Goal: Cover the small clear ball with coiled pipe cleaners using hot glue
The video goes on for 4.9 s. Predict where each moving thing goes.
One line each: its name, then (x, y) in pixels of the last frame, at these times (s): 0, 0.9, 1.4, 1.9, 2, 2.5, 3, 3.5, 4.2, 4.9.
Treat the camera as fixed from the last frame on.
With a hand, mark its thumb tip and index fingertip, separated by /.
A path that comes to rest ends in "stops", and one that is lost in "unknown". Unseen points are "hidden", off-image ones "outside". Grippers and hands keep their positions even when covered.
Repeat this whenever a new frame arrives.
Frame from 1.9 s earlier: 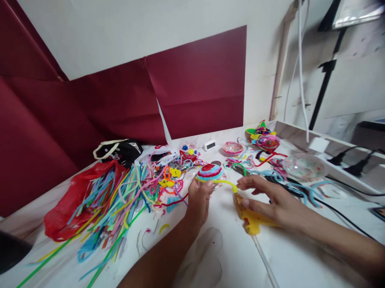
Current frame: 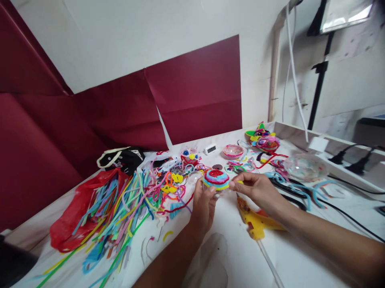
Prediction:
clear ball with coiled pipe cleaners: (216, 180) (207, 177) (206, 178) (206, 179) (207, 179) (208, 180) (211, 181) (214, 182) stops
yellow pipe cleaner: (223, 188) (213, 184) (214, 184) (216, 185) (216, 184) (217, 184) (218, 185) (220, 187) stops
left hand: (215, 186)/(211, 175) (215, 184)/(203, 176) (211, 184)/(203, 176) (212, 184)/(203, 176) (212, 184)/(204, 177) (213, 184)/(204, 177) (215, 184)/(207, 175) (217, 185)/(212, 184) (217, 186)/(216, 177) (219, 187)/(214, 184)
right hand: (226, 186)/(234, 188) (214, 183)/(222, 188) (216, 185)/(219, 190) (223, 186)/(226, 186) (223, 187)/(225, 190) (224, 189)/(224, 187) (228, 188)/(226, 191) (230, 188)/(231, 193) (234, 192)/(232, 196) (233, 190)/(230, 193)

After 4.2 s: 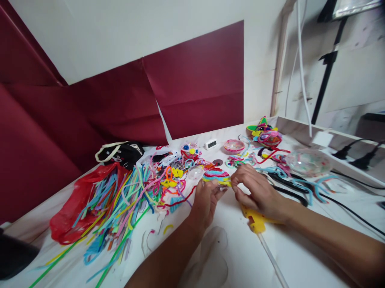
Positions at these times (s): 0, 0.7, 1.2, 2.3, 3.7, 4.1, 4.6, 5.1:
clear ball with coiled pipe cleaners: (216, 178) (217, 178) (218, 180) (207, 173) stops
left hand: (218, 179)/(217, 171) (221, 181)/(215, 178) (220, 181)/(219, 177) (212, 178)/(201, 169) (213, 178)/(205, 170) (213, 178)/(204, 167) (209, 176)/(205, 166) (210, 176)/(207, 164)
right hand: (236, 185)/(234, 190) (234, 184)/(231, 187) (236, 189)/(238, 196) (226, 189)/(227, 189) (237, 181)/(241, 183) (237, 175)/(241, 175) (236, 179)/(232, 174) (235, 177)/(237, 183)

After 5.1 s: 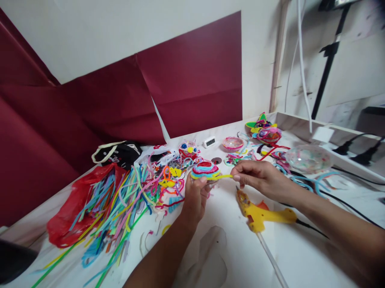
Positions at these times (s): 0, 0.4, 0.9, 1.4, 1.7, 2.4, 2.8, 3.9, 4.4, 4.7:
clear ball with coiled pipe cleaners: (205, 171) (207, 173) (213, 175) (214, 176) (215, 176) (216, 175) (219, 172) (214, 178) stops
yellow pipe cleaner: (220, 177) (219, 177) (220, 179) (220, 181) (222, 182) (221, 175) (222, 175) (220, 185) stops
left hand: (207, 176)/(204, 164) (207, 178)/(206, 164) (208, 177)/(215, 168) (208, 178)/(219, 172) (208, 178)/(222, 175) (208, 173)/(214, 167) (208, 172)/(209, 167) (224, 186)/(213, 170) (226, 188)/(215, 171) (223, 190)/(215, 172)
right hand: (232, 177)/(235, 183) (231, 176)/(236, 182) (228, 180)/(234, 183) (229, 183)/(232, 184) (229, 186)/(234, 185) (230, 179)/(233, 179) (230, 176)/(234, 178) (229, 182)/(228, 186) (227, 182)/(228, 186) (226, 184)/(228, 188)

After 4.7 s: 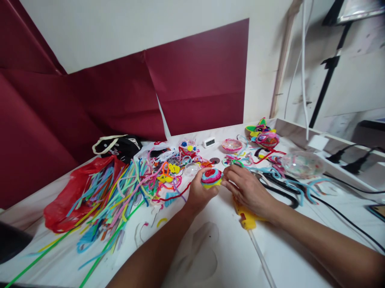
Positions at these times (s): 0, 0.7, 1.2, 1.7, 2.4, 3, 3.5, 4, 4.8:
clear ball with coiled pipe cleaners: (211, 178) (211, 177) (211, 177) (212, 177) (212, 177) (210, 177) (211, 177) (202, 172) (203, 172)
yellow hot glue gun: (248, 218) (248, 218) (248, 218) (248, 218) (248, 218) (248, 218) (248, 218) (246, 215) (249, 206)
yellow pipe cleaner: (216, 183) (216, 183) (217, 182) (217, 182) (218, 183) (216, 182) (217, 184) (208, 178) (209, 174)
left hand: (220, 187)/(212, 170) (218, 186)/(213, 172) (219, 186)/(212, 170) (218, 185)/(213, 172) (220, 186)/(213, 172) (220, 185)/(212, 170) (219, 185)/(212, 170) (211, 179)/(204, 165) (211, 177)/(203, 164)
right hand: (223, 182)/(224, 185) (225, 182)/(224, 187) (225, 182)/(225, 187) (227, 186)/(222, 186) (226, 183)/(224, 185) (225, 183)/(223, 186) (227, 183)/(226, 187) (237, 193)/(233, 197) (261, 215)/(249, 207)

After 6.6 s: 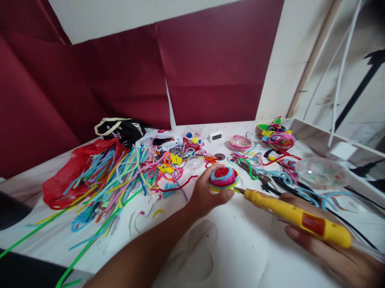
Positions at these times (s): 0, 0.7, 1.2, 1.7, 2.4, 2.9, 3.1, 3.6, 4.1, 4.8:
yellow hot glue gun: (292, 214) hidden hidden (295, 212) (294, 218) (294, 219) (294, 220) (294, 218) (294, 215) (299, 225)

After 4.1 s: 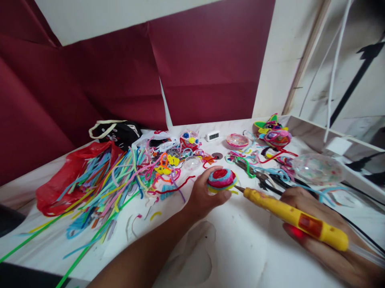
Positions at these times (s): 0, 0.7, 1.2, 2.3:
clear ball with coiled pipe cleaners: (221, 179) (221, 179) (214, 174) (217, 176)
yellow hot glue gun: (291, 214) (296, 224) (250, 212) (248, 229)
yellow pipe cleaner: (228, 188) (228, 185) (221, 180) (224, 184)
left hand: (232, 194)/(224, 169) (230, 191)/(223, 169) (222, 182)/(215, 164) (225, 188)/(217, 166)
right hand: (284, 218)/(280, 217) (284, 219)/(276, 211) (260, 217)/(250, 210) (235, 185)/(237, 192)

